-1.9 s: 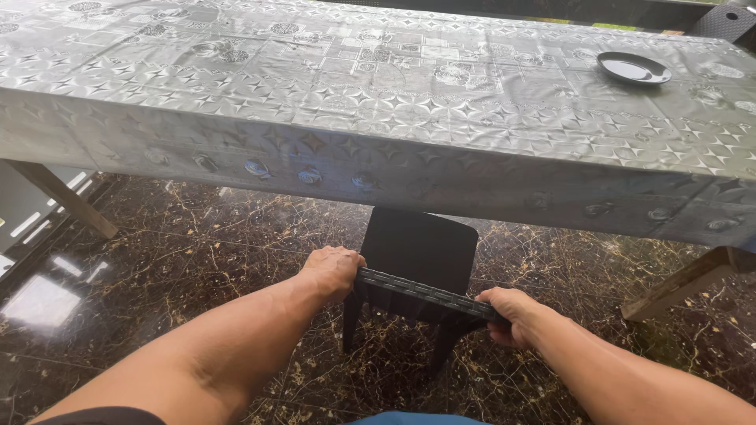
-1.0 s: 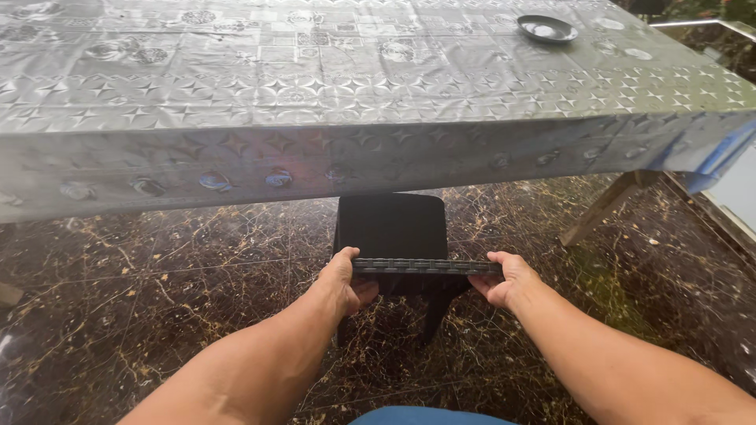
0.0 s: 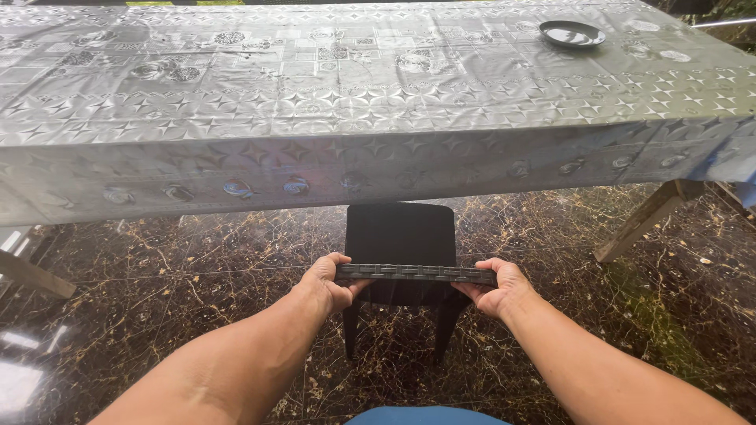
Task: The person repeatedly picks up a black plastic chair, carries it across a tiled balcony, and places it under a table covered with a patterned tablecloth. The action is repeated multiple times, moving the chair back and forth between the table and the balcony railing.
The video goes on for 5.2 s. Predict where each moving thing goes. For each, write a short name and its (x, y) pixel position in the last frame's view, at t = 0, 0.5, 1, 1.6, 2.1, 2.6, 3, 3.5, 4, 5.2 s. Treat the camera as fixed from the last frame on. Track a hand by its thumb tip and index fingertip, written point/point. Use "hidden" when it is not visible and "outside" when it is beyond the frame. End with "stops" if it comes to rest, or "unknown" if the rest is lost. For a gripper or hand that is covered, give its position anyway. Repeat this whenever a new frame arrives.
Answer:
black plastic chair: (404, 269) (305, 271) (257, 267) (227, 261) (217, 255) (201, 255) (169, 254) (120, 257) (111, 256) (80, 233)
left hand: (348, 256)/(353, 262) (247, 259)/(258, 265) (204, 259)/(213, 269) (181, 277)/(201, 271) (168, 275)/(185, 269) (164, 287)/(177, 266) (113, 273)/(131, 266) (54, 265)/(80, 266) (44, 264)/(70, 262) (37, 257)/(50, 254)
right hand: (479, 262)/(473, 269) (383, 255)/(380, 261) (333, 255)/(349, 273) (265, 279)/(265, 266) (254, 270)/(254, 262) (259, 258)/(247, 255) (203, 266)/(202, 258) (151, 270)/(155, 260) (132, 269)/(155, 264) (139, 230)/(144, 227)

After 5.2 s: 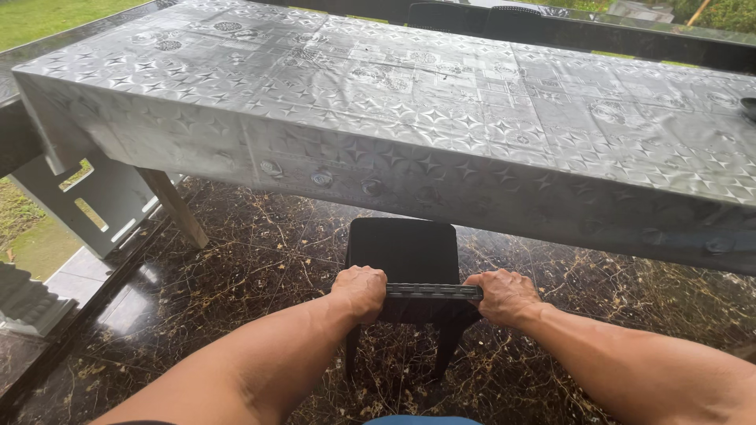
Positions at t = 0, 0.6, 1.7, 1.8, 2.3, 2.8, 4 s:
black plastic chair: (403, 286) (433, 283) (352, 259) (349, 260) (362, 259) (359, 250) (319, 232)
left hand: (365, 304)/(372, 301) (369, 287)/(381, 286) (298, 255)/(310, 259) (300, 254)/(310, 259) (317, 243)/(326, 247) (306, 240)/(318, 245) (277, 233)/(284, 236)
right hand: (469, 297)/(460, 291) (479, 301)/(469, 294) (398, 275)/(408, 272) (396, 280)/(410, 277) (422, 281)/(432, 272) (412, 280)/(412, 270) (379, 246)/(384, 244)

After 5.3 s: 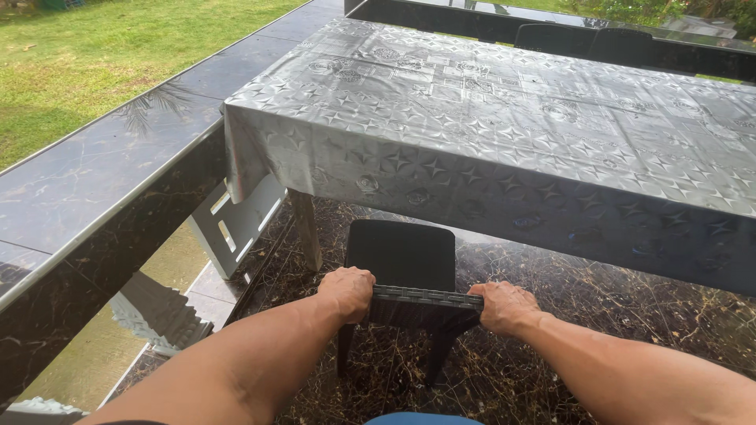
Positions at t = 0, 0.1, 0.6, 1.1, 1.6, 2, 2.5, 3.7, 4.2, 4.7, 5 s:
black plastic chair: (400, 290) (399, 290) (383, 292) (384, 291) (378, 283) (363, 292) (366, 288) (393, 316) (472, 344) (472, 344) hidden
left hand: (354, 300)/(364, 298) (354, 299)/(363, 297) (320, 292)/(333, 293) (314, 297)/(331, 291) (307, 282)/(317, 277) (298, 295)/(314, 292) (302, 295)/(318, 292) (419, 322)/(403, 293) (641, 357)/(607, 313) outside outside
right hand: (471, 306)/(466, 304) (467, 306)/(464, 304) (461, 316)/(434, 295) (439, 315)/(432, 301) (437, 309)/(433, 301) (446, 315)/(432, 301) (452, 314)/(436, 302) (508, 348)/(473, 320) (716, 393)/(718, 360) outside outside

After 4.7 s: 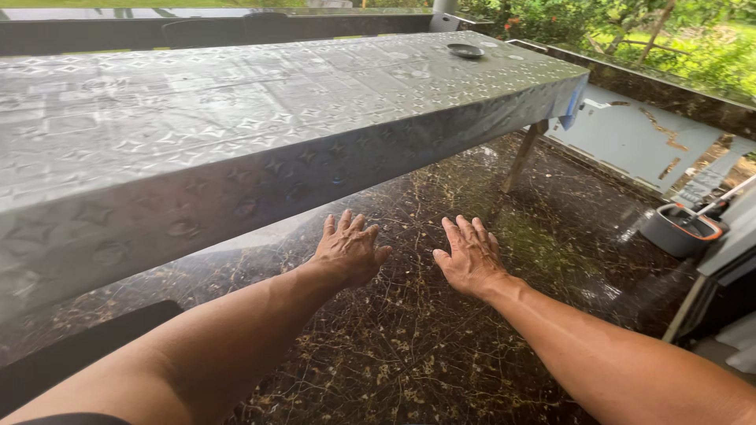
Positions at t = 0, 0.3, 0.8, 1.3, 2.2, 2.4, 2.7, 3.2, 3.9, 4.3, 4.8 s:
left hand: (390, 249)/(375, 225) (416, 228)/(408, 202) (444, 218)/(444, 192) (515, 208)/(513, 184) (585, 149)/(583, 131) (586, 138)/(583, 122) (588, 120)/(582, 105) (620, 97)/(610, 84) (592, 78)/(578, 69) (561, 74)/(543, 66) (511, 63)/(494, 56)
right hand: (437, 251)/(448, 219) (455, 239)/(475, 210) (486, 238)/(514, 210) (551, 229)/(579, 205) (617, 168)/(641, 149) (615, 152)/(637, 135) (611, 135)/(629, 118) (636, 110)/(646, 96) (615, 85)/(618, 72) (582, 80)/(581, 65) (527, 67)/(523, 55)

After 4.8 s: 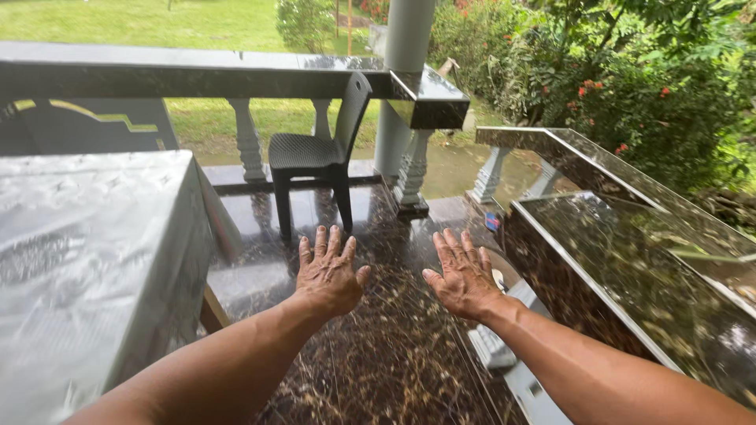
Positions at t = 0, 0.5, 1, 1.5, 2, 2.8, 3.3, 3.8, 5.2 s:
black plastic chair: (319, 151) (319, 151) (319, 151) (319, 151) (319, 151) (279, 113) (276, 119) (283, 121) (284, 129)
left hand: (367, 267)/(349, 234) (370, 173)/(353, 156) (374, 117)/(359, 104) (362, 70)/(351, 59) (357, 55)/(346, 47) (330, 48)/(318, 43) (324, 52)/(314, 49) (330, 48)/(325, 46) (331, 62)/(325, 66)
right hand: (427, 271)/(439, 234) (407, 173)/(412, 148) (399, 119)/(402, 104) (384, 72)/(389, 61) (371, 58)/(372, 49) (331, 40)/(322, 34) (317, 44)/(310, 47) (327, 47)/(325, 51) (338, 56)/(328, 61)

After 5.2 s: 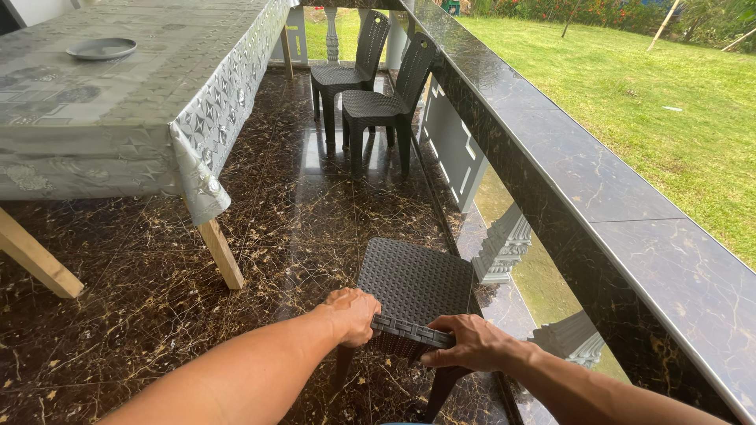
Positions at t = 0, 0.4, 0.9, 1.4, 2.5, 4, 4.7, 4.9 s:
black plastic chair: (410, 313) (408, 318) (400, 316) (402, 317) (330, 326) (271, 326) (230, 348) (211, 353)
left hand: (374, 335)/(364, 323) (395, 294)/(359, 305) (348, 289)/(333, 297) (337, 297)/(336, 298) (224, 337)/(225, 335) (143, 374)/(173, 369) (74, 417)/(92, 420) (41, 421)/(54, 422)
right hand: (429, 361)/(433, 338) (471, 330)/(481, 352) (471, 328)/(469, 346) (469, 330)/(473, 347) (374, 337)/(386, 358) (287, 353)/(272, 351) (229, 377)/(213, 382) (195, 379)/(179, 387)

